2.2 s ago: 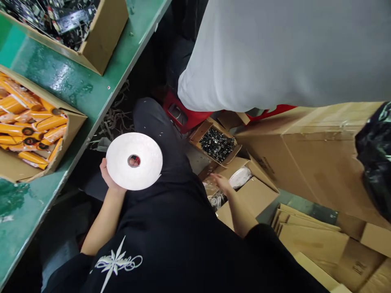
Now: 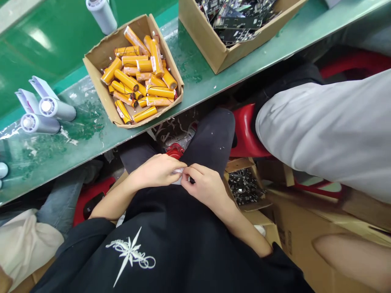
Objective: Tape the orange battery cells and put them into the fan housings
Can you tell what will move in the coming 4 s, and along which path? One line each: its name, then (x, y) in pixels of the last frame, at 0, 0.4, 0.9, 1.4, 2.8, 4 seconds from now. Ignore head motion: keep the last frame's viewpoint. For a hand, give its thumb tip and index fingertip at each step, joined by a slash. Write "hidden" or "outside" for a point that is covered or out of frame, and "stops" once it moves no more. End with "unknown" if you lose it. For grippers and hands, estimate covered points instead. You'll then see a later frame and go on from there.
white tape roll: (178, 177) (179, 176) (180, 176) (184, 176) (141, 182) (143, 192)
left hand: (181, 172)/(178, 178) (179, 173)/(179, 176) (181, 173)/(181, 176) (180, 174)/(190, 167) (126, 190)/(128, 179) (143, 184)/(151, 177)
right hand: (186, 173)/(183, 177) (186, 173)/(184, 177) (186, 174)/(184, 178) (191, 170)/(194, 173) (147, 114)/(149, 110) (159, 178)/(154, 168)

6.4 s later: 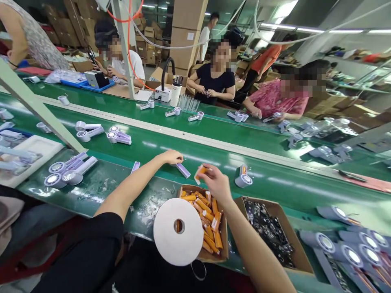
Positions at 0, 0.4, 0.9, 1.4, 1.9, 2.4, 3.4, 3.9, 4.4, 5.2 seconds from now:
orange battery cell: (200, 173) (189, 169) hidden hidden hidden hidden (222, 181) stops
lavender fan housing: (181, 168) (185, 171) (187, 169) (187, 167) (188, 165) (190, 166) (215, 174) stops
lavender fan housing: (136, 168) (136, 168) (136, 168) (136, 168) (136, 168) (128, 185) (112, 175) stops
lavender fan housing: hidden hidden hidden (119, 137) (119, 159) (101, 171) stops
lavender fan housing: hidden hidden hidden hidden hidden hidden (113, 143) (116, 145) (133, 144) (144, 183)
lavender fan housing: hidden hidden hidden hidden hidden hidden hidden (113, 141) (127, 139) (135, 171)
left hand: (181, 163)/(181, 164) (185, 163)/(185, 163) (189, 165)/(188, 164) (141, 153)/(144, 141) (130, 160)/(125, 155) (134, 178)/(132, 167) (106, 134)/(98, 131) (112, 144)/(109, 140) (129, 157)/(128, 147) (139, 193)/(138, 178)
right hand: (198, 175)/(201, 167) (187, 172)/(186, 167) (185, 174)/(186, 172) (189, 173)/(188, 175) (190, 171)/(190, 173) (193, 173)/(194, 174) unknown

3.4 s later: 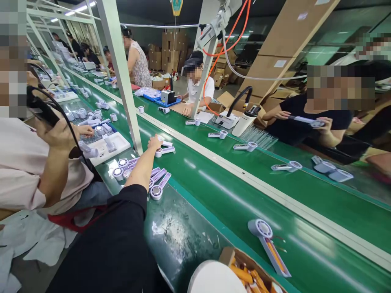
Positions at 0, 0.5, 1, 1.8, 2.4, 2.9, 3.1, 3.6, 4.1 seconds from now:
white tape roll: (217, 279) (217, 279) (217, 279) (217, 279) outside (208, 291) (190, 221) (187, 242) (196, 246)
lavender fan housing: (165, 151) (167, 154) (186, 163) (186, 210) (181, 207) stops
lavender fan housing: hidden (166, 150) (183, 156) (181, 192) (172, 190) stops
left hand: (163, 142)/(157, 138) (165, 153)/(164, 148) (178, 174)/(181, 163) (177, 219)/(180, 200) outside outside unknown

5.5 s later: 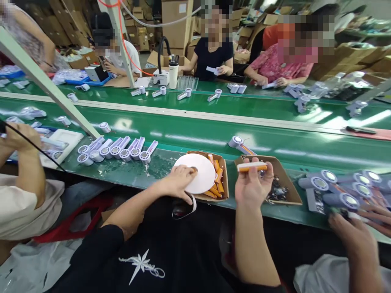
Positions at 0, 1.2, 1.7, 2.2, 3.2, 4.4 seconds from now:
white tape roll: (194, 173) (194, 172) (194, 172) (190, 170) (175, 160) (186, 167)
orange battery cell: (252, 167) (193, 136) (202, 139) (216, 144) stops
orange battery cell: hidden hidden hidden hidden (211, 158) (222, 164)
lavender fan housing: (148, 152) (185, 141) (186, 139) (209, 139) stops
left hand: (192, 201)/(197, 176) (185, 137)/(184, 139) (190, 137)/(188, 134) (181, 189)/(192, 173) (170, 180)/(173, 163) (179, 186)/(187, 169)
right hand: (255, 166)/(268, 163) (190, 140)/(188, 136) (184, 145)/(185, 143) (228, 176)/(223, 174) (209, 154)/(215, 158) (221, 171)/(226, 172)

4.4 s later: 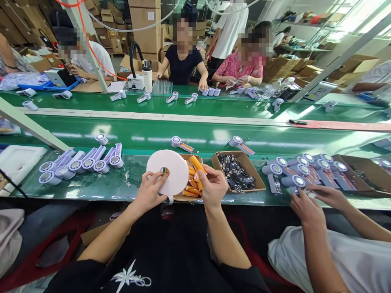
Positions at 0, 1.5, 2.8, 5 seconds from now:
white tape roll: (167, 172) (179, 175) (179, 175) (133, 156)
orange battery cell: (198, 165) (233, 176) (167, 135) (195, 144)
lavender fan housing: (116, 157) (120, 152) (165, 143) (188, 140)
left hand: (162, 192)/(168, 174) (125, 159)/(120, 156) (165, 141)/(165, 142) (146, 175)/(134, 159)
right hand: (197, 172)/(202, 173) (232, 175)/(239, 170) (170, 139)/(171, 136) (174, 208)/(178, 205)

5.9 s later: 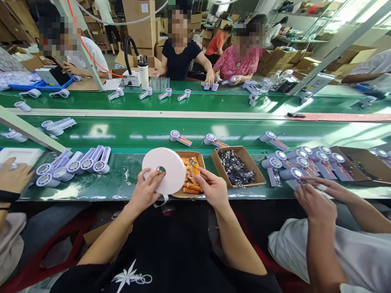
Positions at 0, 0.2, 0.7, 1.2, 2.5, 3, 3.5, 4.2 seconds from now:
white tape roll: (164, 170) (164, 170) (164, 179) (180, 175) (180, 178) stops
orange battery cell: (195, 171) (192, 171) (196, 171) (186, 195) (185, 213) (186, 182) (168, 137) (169, 137)
lavender fan housing: (101, 161) (101, 161) (101, 161) (101, 161) (102, 159) (159, 138) (164, 140) (163, 135)
left hand: (157, 187)/(165, 174) (158, 187)/(166, 175) (173, 201)/(169, 182) (178, 179)/(186, 172) (112, 159)/(106, 161) (154, 143)/(155, 145) (165, 136)/(165, 138) (168, 135)/(169, 132)
right hand: (194, 176)/(194, 168) (192, 178)/(190, 169) (201, 169)/(198, 166) (184, 201)/(176, 190) (185, 216)/(180, 202) (186, 184)/(185, 174) (168, 138)/(167, 133) (174, 143)/(172, 138)

